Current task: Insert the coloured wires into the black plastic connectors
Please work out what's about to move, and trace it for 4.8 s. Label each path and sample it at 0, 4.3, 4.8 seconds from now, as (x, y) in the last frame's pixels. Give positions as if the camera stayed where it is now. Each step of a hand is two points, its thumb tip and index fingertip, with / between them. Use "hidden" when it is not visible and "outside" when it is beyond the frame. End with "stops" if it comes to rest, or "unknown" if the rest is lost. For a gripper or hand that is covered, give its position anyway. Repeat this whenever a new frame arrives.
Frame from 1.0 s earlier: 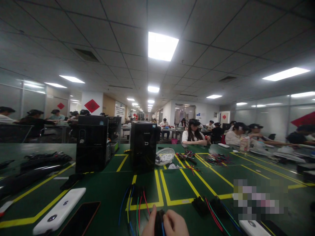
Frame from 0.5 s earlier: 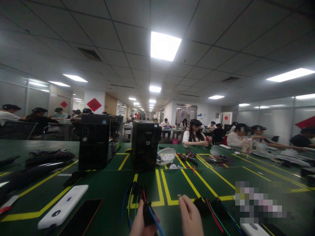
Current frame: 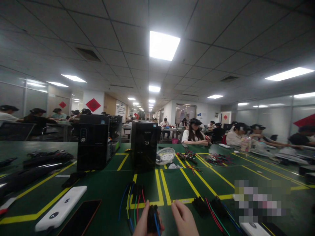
black plastic connector: (153, 219) (157, 225) (160, 225)
left hand: (150, 198)/(158, 212) (155, 221)/(149, 207) (159, 222)/(155, 207)
right hand: (171, 202)/(172, 214) (160, 215)/(161, 222) (166, 216)/(163, 220)

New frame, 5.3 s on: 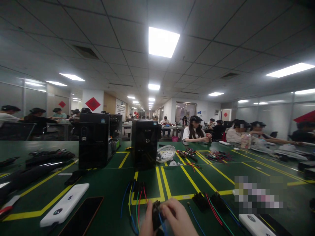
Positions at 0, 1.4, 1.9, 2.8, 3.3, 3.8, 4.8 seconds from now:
blue wire: (162, 224) (159, 220) (158, 221) (159, 222) (174, 212) (185, 206) hidden
right hand: (165, 206)/(163, 213) (159, 213)/(158, 222) (159, 213)/(156, 219) (159, 212)/(157, 220) (180, 196)/(180, 205) (193, 207)/(185, 201) (165, 212)/(164, 218)

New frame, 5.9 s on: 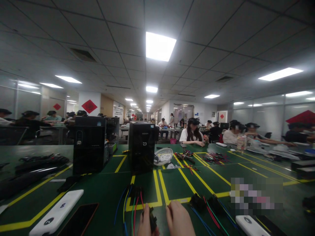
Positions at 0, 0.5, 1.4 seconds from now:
blue wire: hidden (179, 206) (195, 219)
right hand: (169, 207)/(167, 214) (183, 210)/(175, 204) (158, 235)/(153, 208)

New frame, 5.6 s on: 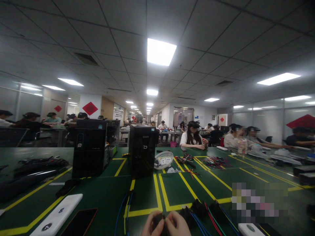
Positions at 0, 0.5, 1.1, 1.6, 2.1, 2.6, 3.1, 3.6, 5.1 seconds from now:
black plastic connector: (160, 224) (160, 223) (159, 223) (158, 224) (157, 224) (160, 225) (147, 219) (152, 221) (154, 224)
red wire: hidden hidden (169, 227) (171, 227) (173, 228) (175, 228) (177, 229) (177, 229) hidden
green wire: hidden hidden hidden hidden outside (171, 221) (177, 205) (176, 210) hidden
right hand: (167, 220)/(169, 225) (165, 216)/(168, 223) (165, 214)/(169, 222) (170, 208)/(171, 217) (176, 221)/(174, 222) (166, 220)/(166, 227) (177, 204)/(179, 214) (174, 204)/(176, 214) (164, 228)/(162, 230)

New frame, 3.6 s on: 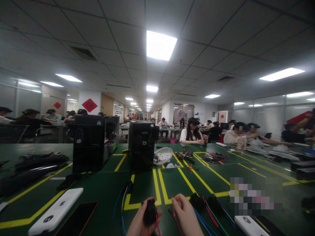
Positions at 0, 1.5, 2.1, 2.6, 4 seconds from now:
black plastic connector: (150, 213) (152, 216) (154, 217) stops
left hand: (150, 199)/(152, 199) (150, 202)/(153, 200) (153, 204)/(154, 201) stops
right hand: (172, 198)/(174, 207) (162, 220)/(160, 221) (163, 217)/(162, 226) (163, 215)/(161, 224) (165, 213)/(162, 215)

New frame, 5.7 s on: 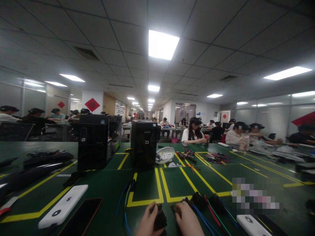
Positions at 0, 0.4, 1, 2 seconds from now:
black plastic connector: (159, 218) (160, 215) (171, 212) (178, 205)
black connector with blue and yellow wires: (132, 186) (132, 186) (131, 186) (152, 204)
red wire: (176, 210) hidden hidden (196, 225)
left hand: (156, 203)/(156, 201) (154, 200)/(154, 195) (131, 198)/(131, 192) (150, 206)/(149, 209)
right hand: (178, 210)/(174, 207) (166, 226)/(160, 203) (178, 218)/(170, 205) (165, 215)/(162, 208)

